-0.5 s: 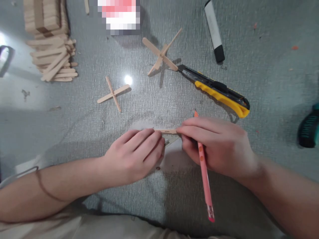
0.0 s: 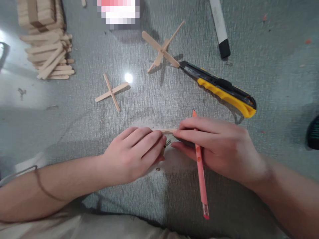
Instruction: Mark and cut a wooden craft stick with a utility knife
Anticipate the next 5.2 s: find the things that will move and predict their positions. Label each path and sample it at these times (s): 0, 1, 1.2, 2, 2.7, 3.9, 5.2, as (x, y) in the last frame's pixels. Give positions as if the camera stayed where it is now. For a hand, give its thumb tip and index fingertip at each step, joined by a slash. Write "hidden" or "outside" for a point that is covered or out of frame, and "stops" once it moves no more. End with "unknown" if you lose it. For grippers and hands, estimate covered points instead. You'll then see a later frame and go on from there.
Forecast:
pink pencil with orange spots: (200, 165) (205, 166) (205, 166) (206, 166) (205, 166) (238, 148) (235, 145)
right hand: (178, 137)/(177, 145) (179, 133)/(179, 145) (180, 134)/(180, 145) (179, 133)/(178, 143) (179, 134)/(177, 143) (196, 125)/(184, 142) (179, 132)/(189, 140)

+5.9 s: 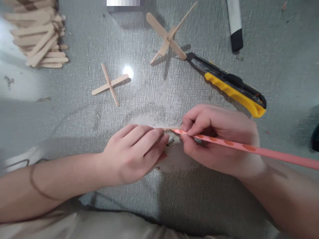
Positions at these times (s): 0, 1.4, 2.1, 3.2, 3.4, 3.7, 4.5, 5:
pink pencil with orange spots: (247, 147) (241, 146) (240, 145) (244, 146) (243, 144) (240, 144) (242, 145) (249, 147)

